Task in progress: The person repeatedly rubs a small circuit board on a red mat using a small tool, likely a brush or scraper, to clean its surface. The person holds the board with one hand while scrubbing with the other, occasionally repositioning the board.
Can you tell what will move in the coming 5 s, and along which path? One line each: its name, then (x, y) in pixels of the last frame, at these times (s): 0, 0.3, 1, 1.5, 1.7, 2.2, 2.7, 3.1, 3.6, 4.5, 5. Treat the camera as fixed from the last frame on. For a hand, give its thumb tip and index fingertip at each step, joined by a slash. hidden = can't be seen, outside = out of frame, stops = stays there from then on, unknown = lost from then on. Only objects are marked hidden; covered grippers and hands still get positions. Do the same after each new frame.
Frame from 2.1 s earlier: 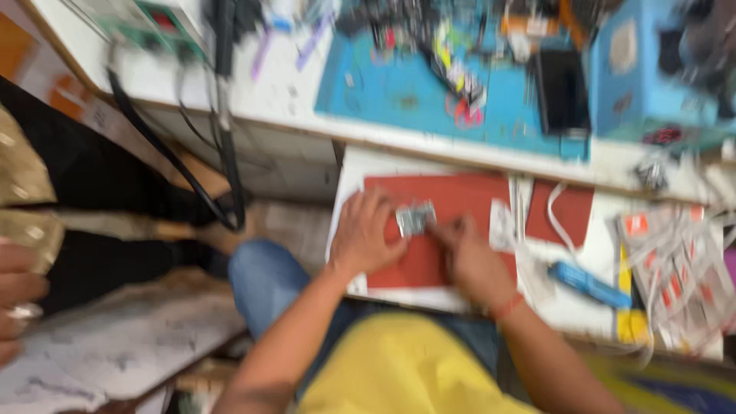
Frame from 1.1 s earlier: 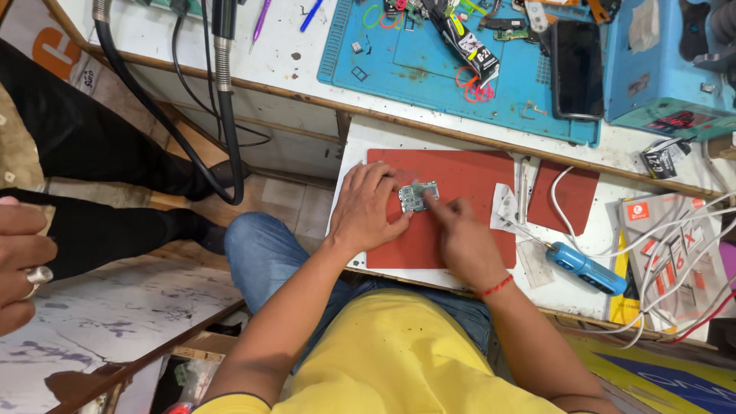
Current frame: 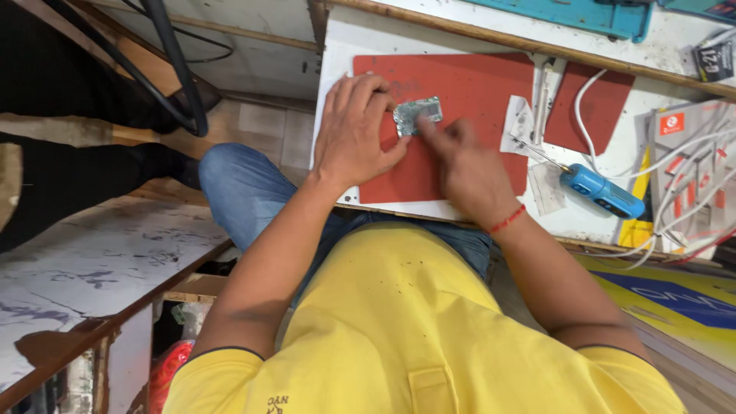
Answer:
small green circuit board: (417, 115) (419, 115) (417, 113) (414, 116) (420, 107) (416, 130) stops
small cleaning brush: (419, 117) (414, 130) (435, 116) (426, 100) (418, 117) (420, 111) (412, 120) (417, 134) stops
left hand: (403, 140)/(388, 111) (402, 140)/(388, 109) (406, 137)/(391, 103) (398, 144)/(385, 107) (407, 141)/(392, 90) (403, 158)/(388, 123) (404, 155)/(388, 121) (405, 156)/(392, 118) (404, 152)/(389, 119) (402, 152)/(390, 113) (402, 156)/(387, 124)
right hand: (447, 154)/(420, 119) (453, 155)/(426, 119) (456, 152)/(441, 116) (451, 156)/(432, 118) (443, 162)/(426, 130) (447, 155)/(430, 122) (441, 161)/(421, 124) (448, 173)/(422, 136) (436, 307)/(365, 285) (446, 166)/(428, 132) (448, 172)/(424, 136)

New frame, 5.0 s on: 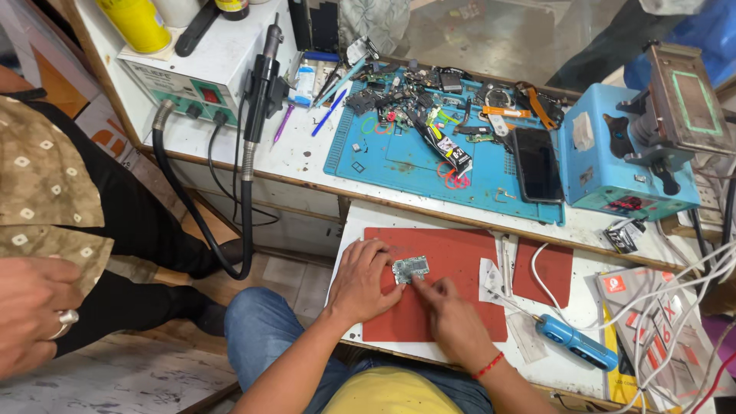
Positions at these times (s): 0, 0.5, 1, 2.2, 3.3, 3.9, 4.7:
small cleaning brush: (409, 275) (419, 258) (405, 276) (402, 276) (396, 253) (405, 263) (404, 274)
left hand: (400, 287)/(388, 262) (400, 287)/(388, 262) (398, 288)/(389, 261) (396, 289)/(387, 263) (392, 279)/(384, 247) stops
right hand: (437, 303)/(417, 273) (435, 290)/(424, 264) (428, 303)/(410, 275) (432, 307)/(411, 277) (421, 293)/(403, 265) (426, 295)/(409, 264) (435, 301)/(413, 269)

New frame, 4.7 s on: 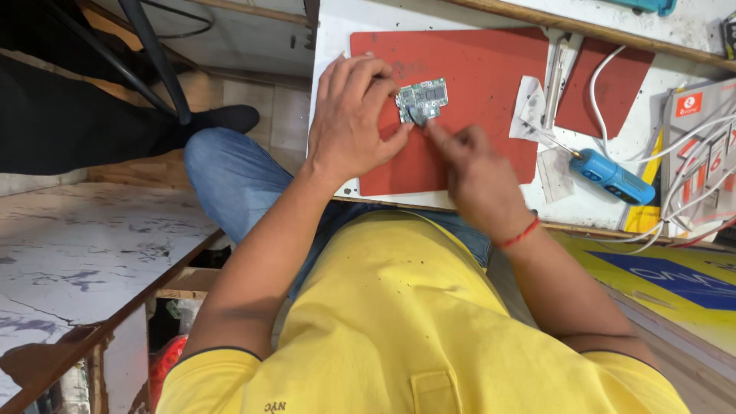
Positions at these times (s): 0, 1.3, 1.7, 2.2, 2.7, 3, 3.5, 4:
small cleaning brush: (420, 117) (433, 88) (425, 109) (407, 118) (408, 110) (418, 104) (411, 106) (410, 118)
right hand: (459, 151)/(434, 110) (453, 137)/(439, 98) (458, 141)/(438, 102) (451, 150)/(424, 111) (447, 142)/(427, 107) (444, 137)/(424, 100) (446, 142)/(424, 108) (440, 152)/(418, 118)

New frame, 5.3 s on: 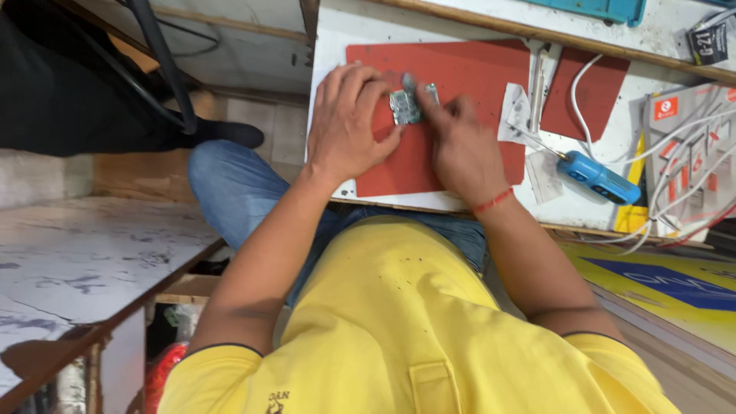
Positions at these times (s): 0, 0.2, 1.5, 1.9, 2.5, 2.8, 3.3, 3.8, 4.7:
small green circuit board: (412, 105) (411, 104) (420, 102) (418, 105) (416, 101) (417, 105) (418, 91) (417, 87) (414, 85)
small cleaning brush: (412, 85) (420, 83) (444, 97) (439, 97) (425, 104) (417, 107) (417, 89) (416, 93) (429, 59)
left hand: (398, 128)/(388, 87) (399, 128)/(389, 85) (406, 123)/(399, 83) (405, 127)/(397, 87) (406, 125)/(396, 87) (406, 128)/(398, 91) (400, 120)/(395, 70) (403, 116)/(395, 81) (401, 114)/(398, 69)
right hand: (443, 140)/(416, 97) (443, 132)/(425, 89) (457, 140)/(451, 103) (456, 142)/(451, 107) (445, 145)/(433, 108) (450, 138)/(426, 108) (451, 130)/(422, 96) (452, 135)/(425, 97) (449, 116)/(433, 70)

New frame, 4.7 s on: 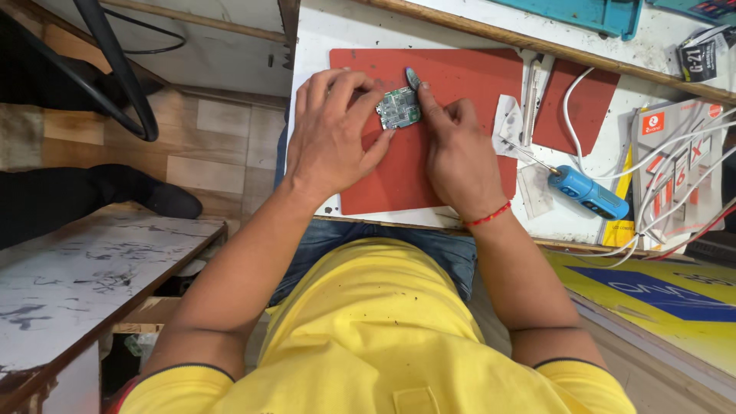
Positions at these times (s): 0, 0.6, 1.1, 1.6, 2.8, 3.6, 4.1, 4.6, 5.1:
small green circuit board: (399, 107) (407, 110) (410, 115) (408, 109) (405, 104) (409, 97) (411, 95) (406, 100) (401, 99)
small cleaning brush: (414, 80) (424, 97) (415, 108) (408, 104) (426, 86) (389, 115) (404, 107) (419, 84) (398, 106)
left hand: (386, 136)/(382, 91) (393, 137)/(388, 95) (394, 141)/(387, 96) (390, 137)/(388, 87) (387, 134)/(379, 91) (385, 132)/(378, 86) (387, 131)/(379, 88) (384, 132)/(377, 88) (383, 125)/(376, 75)
right hand: (436, 137)/(419, 92) (445, 149)/(431, 104) (447, 148)/(430, 105) (451, 146)/(430, 104) (448, 146)/(426, 104) (442, 152)/(410, 109) (450, 149)/(423, 108) (448, 143)/(429, 92) (441, 135)/(414, 90)

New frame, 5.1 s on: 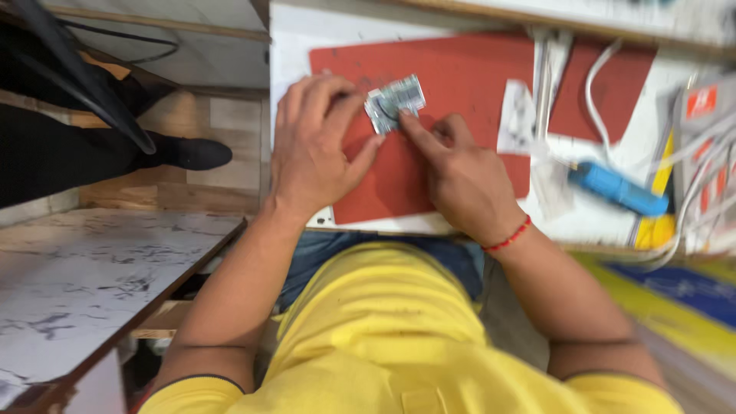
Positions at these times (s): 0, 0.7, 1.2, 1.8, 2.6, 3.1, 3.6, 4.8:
small green circuit board: (394, 103) (380, 110) (375, 101) (377, 99) (379, 88) (381, 87) (382, 77) (384, 86)
small cleaning brush: (392, 110) (392, 130) (382, 103) (373, 107) (374, 95) (386, 76) (376, 76) (380, 101)
left hand: (377, 131)/(365, 80) (371, 144)/(354, 93) (363, 137)/(347, 85) (365, 130)/(350, 79) (366, 125)/(352, 71) (367, 123)/(350, 67) (371, 128)/(356, 61) (374, 122)/(343, 84)
right hand: (440, 139)/(408, 93) (416, 153)/(388, 133) (414, 133)/(384, 99) (424, 141)/(390, 104) (429, 137)/(389, 96) (437, 132)/(397, 79) (421, 121)/(386, 82) (432, 141)/(388, 100)

